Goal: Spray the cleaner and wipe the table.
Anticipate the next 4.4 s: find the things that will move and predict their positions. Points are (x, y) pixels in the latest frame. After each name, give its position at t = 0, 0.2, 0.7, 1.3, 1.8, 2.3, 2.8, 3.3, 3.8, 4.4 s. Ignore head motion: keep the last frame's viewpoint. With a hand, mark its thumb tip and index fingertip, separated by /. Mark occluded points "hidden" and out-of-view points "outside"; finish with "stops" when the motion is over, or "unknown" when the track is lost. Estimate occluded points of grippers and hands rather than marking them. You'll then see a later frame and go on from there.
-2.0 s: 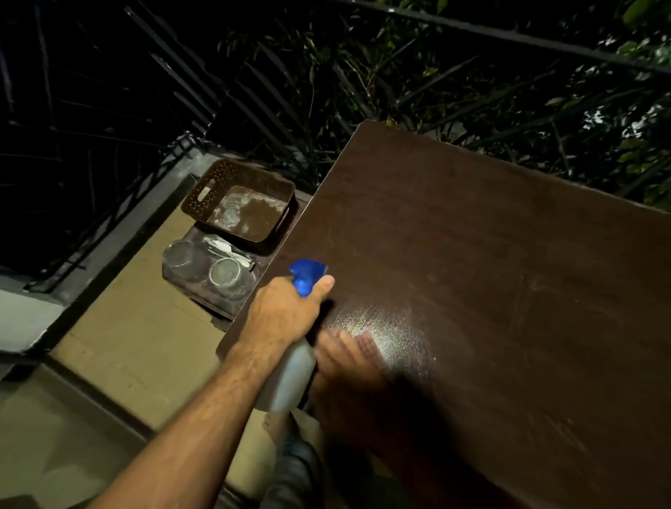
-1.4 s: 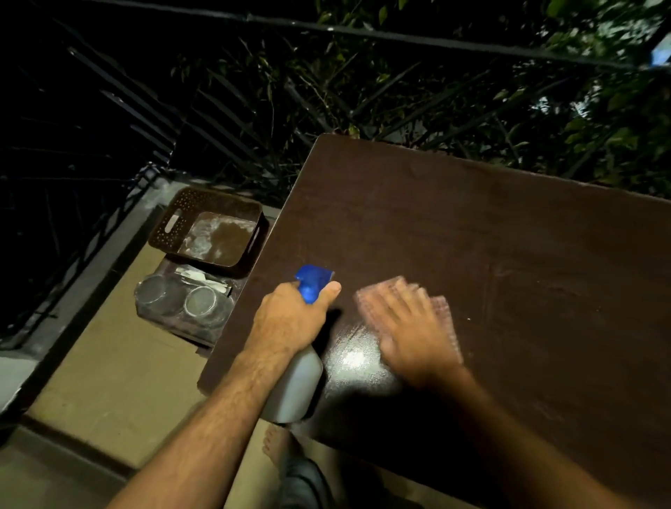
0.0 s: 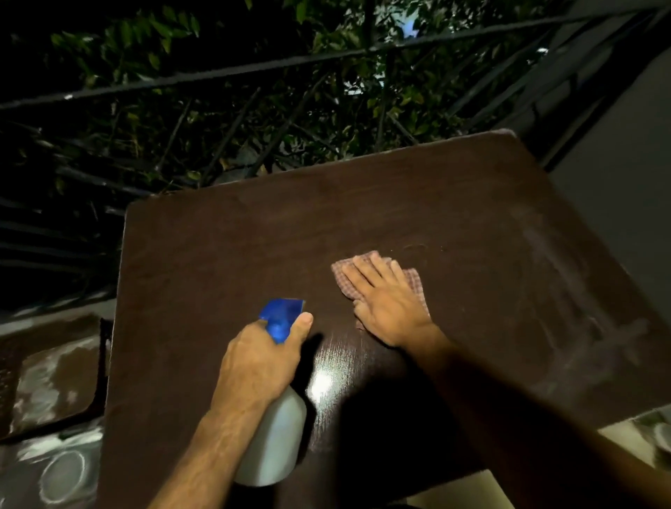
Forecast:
white spray bottle with blue nozzle: (275, 401) (273, 393) (288, 349) (299, 341) (353, 372) (373, 372) (395, 393) (426, 382) (462, 373) (535, 345)
red checkered cloth: (380, 289) (365, 347) (376, 331) (361, 400) (380, 414) (484, 362) (417, 455) (503, 417) (531, 409) (589, 444)
left hand: (305, 309)/(281, 339) (311, 307)/(285, 334) (332, 273)/(305, 301) (348, 274)/(319, 298) (429, 326)/(382, 329) (450, 328)/(402, 329) (484, 356)/(430, 355) (522, 349)/(460, 354) (555, 343)/(490, 348) (620, 308)/(557, 316)
right hand: (359, 302)/(351, 267) (339, 372)/(324, 340) (343, 354)/(338, 318) (311, 420)/(312, 396) (322, 398)/(335, 355) (454, 356)/(475, 317) (355, 434)/(360, 397) (462, 413)/(487, 381) (490, 397)/(511, 367) (550, 442)/(541, 392)

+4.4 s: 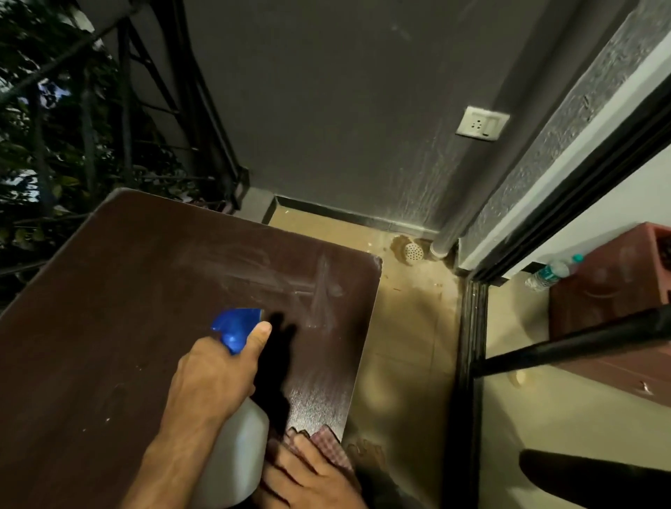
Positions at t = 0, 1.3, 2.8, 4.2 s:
white spray bottle with blue nozzle: (233, 415) (256, 345) (199, 366) (130, 410)
red checkered cloth: (317, 457) (352, 280) (275, 268) (246, 321)
left hand: (257, 316)/(239, 356) (271, 258)/(256, 303) (207, 275)/(187, 315) (103, 321)/(115, 368)
right hand: (290, 503)/(251, 471) (330, 299)/(331, 259) (254, 290)/(246, 252) (251, 361)/(210, 329)

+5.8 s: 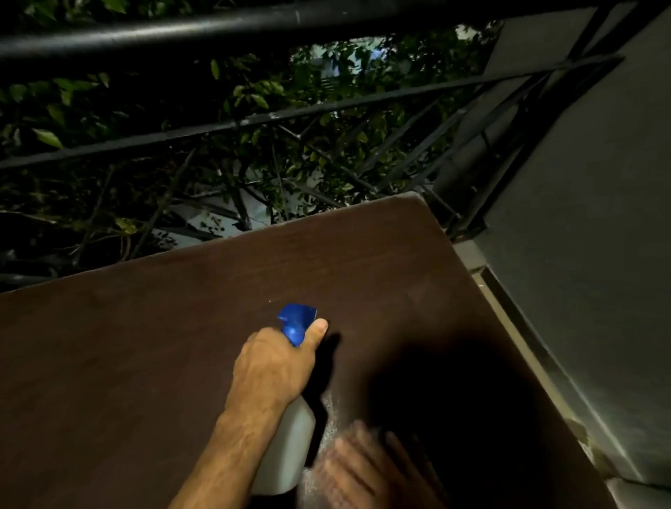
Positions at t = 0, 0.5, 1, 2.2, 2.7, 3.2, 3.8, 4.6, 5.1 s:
white spray bottle with blue nozzle: (287, 407) (361, 352) (384, 294) (356, 291) (366, 308) (362, 363) (387, 430) outside outside
red checkered cloth: hidden (434, 294) (456, 328) (386, 227) (420, 207) (462, 352) (502, 389) outside (378, 414)
left hand: (321, 314)/(297, 352) (395, 280)/(369, 312) (410, 231)/(387, 260) (378, 230)/(354, 260) (392, 243)/(363, 275) (399, 279)/(369, 306) (439, 349)/(398, 374) (420, 428)/(372, 440) (188, 443)/(164, 478)

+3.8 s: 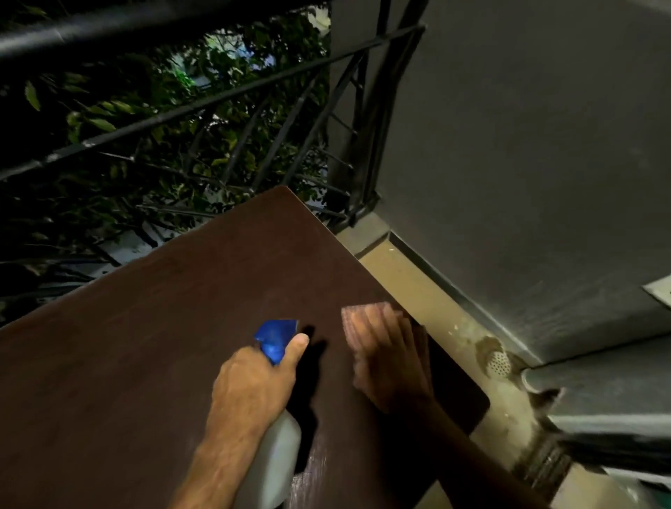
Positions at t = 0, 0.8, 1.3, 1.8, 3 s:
white spray bottle with blue nozzle: (269, 420) outside outside outside outside
red checkered cloth: (384, 339) (362, 505) (279, 406) (136, 505) (231, 229)
left hand: (300, 328)/(277, 363) (281, 407)/(252, 435) outside outside outside
right hand: (361, 366)/(360, 318) outside/(327, 473) (242, 415)/(259, 364) outside/(82, 508) (205, 237)/(210, 209)

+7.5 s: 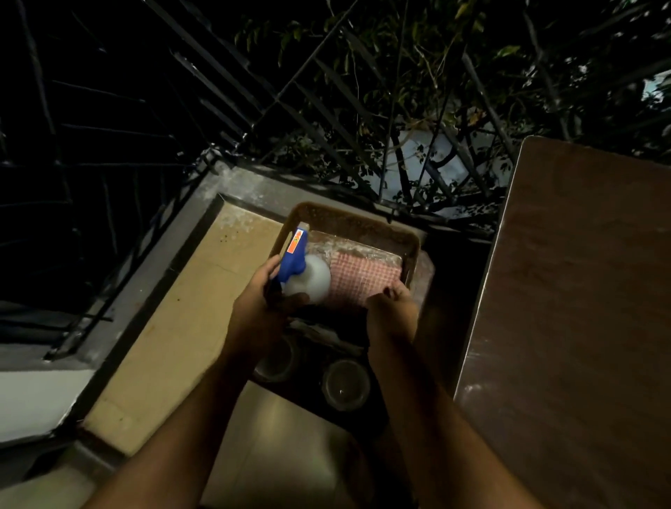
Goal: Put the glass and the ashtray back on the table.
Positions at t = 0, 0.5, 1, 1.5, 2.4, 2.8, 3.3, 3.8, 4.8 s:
clear drinking glass: (275, 357) (275, 356) (275, 355) (249, 373) outside outside outside outside outside
clear drinking glass: (346, 384) (346, 383) (347, 383) (367, 372) outside outside outside outside hidden

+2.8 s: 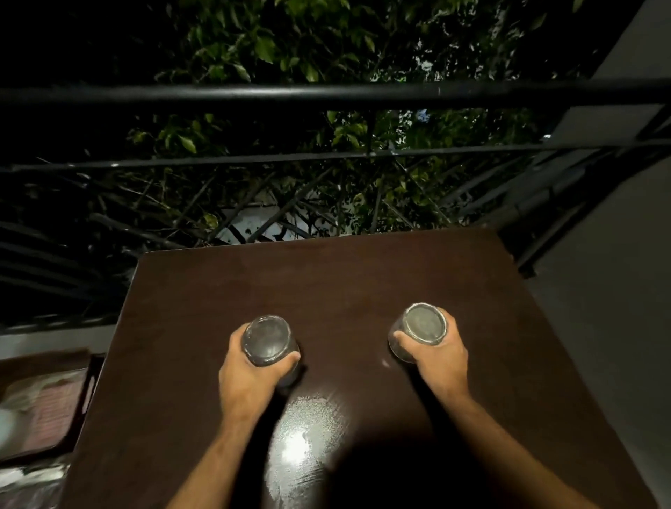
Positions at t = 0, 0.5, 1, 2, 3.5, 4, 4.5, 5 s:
clear drinking glass: (270, 345) (287, 344) stops
shiny metal ashtray: (26, 475) (26, 475) (26, 475) (26, 475) outside (10, 447) (243, 361) (345, 331)
left hand: (299, 358)/(260, 326) (315, 359)/(276, 325) (319, 366)/(281, 326) outside outside outside (198, 351)/(219, 311) (299, 359)/(268, 300)
right hand: (395, 336)/(427, 308) (394, 347)/(421, 318) (394, 350)/(423, 317) (33, 396)/(58, 369) outside outside (227, 390)/(240, 353) (340, 354)/(356, 344)

